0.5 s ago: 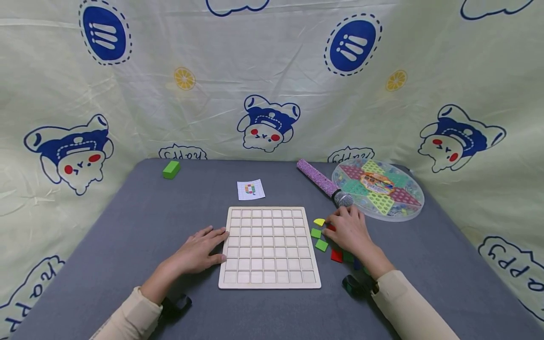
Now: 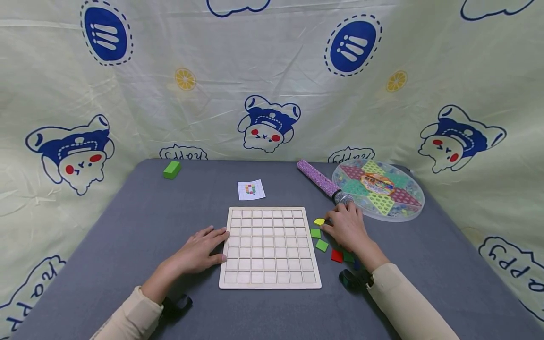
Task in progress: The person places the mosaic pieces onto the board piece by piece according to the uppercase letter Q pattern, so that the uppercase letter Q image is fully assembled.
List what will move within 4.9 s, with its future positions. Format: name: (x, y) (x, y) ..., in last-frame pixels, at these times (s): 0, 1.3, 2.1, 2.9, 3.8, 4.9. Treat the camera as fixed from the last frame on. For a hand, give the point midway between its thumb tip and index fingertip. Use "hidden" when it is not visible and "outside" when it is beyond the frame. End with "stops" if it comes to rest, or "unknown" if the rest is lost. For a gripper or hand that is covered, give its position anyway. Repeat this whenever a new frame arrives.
yellow quarter-circle mosaic tile: (319, 222) (277, 220) (257, 222) stops
right hand: (332, 222) (289, 219) (270, 220) (270, 221) (316, 222) (342, 228)

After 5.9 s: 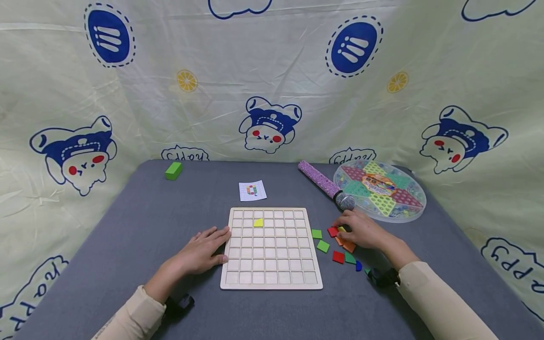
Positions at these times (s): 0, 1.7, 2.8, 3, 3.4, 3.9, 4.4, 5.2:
red square mosaic tile: (333, 231) (282, 224) (269, 222) stops
right hand: (343, 230) (293, 224) (280, 222) (280, 222) (280, 222) (280, 222) (284, 219) (323, 229)

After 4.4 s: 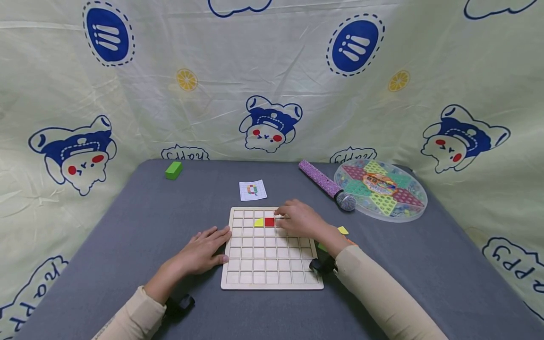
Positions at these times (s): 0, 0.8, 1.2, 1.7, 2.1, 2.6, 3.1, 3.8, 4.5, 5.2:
yellow quarter-circle mosaic tile: (343, 230) (343, 230) (343, 230) (342, 230) (341, 229) (337, 225) (334, 225) (313, 221) (286, 220) (279, 221)
right hand: (285, 219) (324, 229) (342, 232) (350, 233) (354, 236) (348, 227) (343, 224) (322, 222) (294, 221) (289, 221)

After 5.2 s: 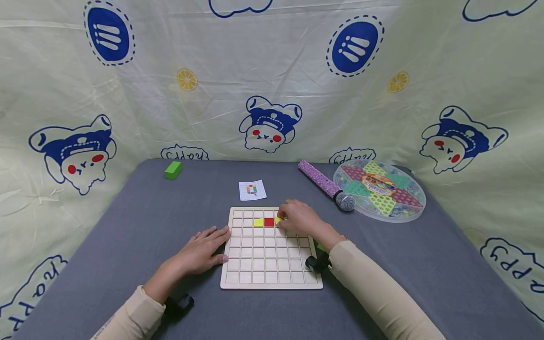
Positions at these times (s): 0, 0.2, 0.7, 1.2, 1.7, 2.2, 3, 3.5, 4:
right hand: (288, 221) (288, 221) (288, 222) (288, 222) (296, 220) (311, 228) (331, 244) stops

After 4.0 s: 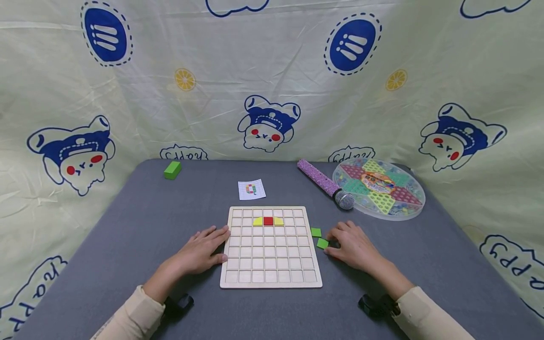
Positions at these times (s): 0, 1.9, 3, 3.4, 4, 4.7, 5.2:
light green square mosaic tile: (322, 244) (282, 231) stops
right hand: (334, 244) (295, 229) (291, 229) (294, 226) (293, 226) (312, 223) (324, 231)

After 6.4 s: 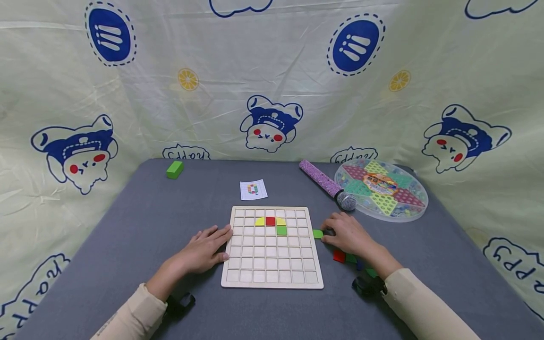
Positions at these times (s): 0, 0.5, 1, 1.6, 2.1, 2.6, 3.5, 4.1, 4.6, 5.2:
light green square mosaic tile: (318, 234) (318, 230) (301, 237) (285, 239) stops
right hand: (330, 235) (331, 231) (314, 236) (299, 239) (296, 240) (296, 240) (310, 235) (336, 238) (355, 246) (362, 245)

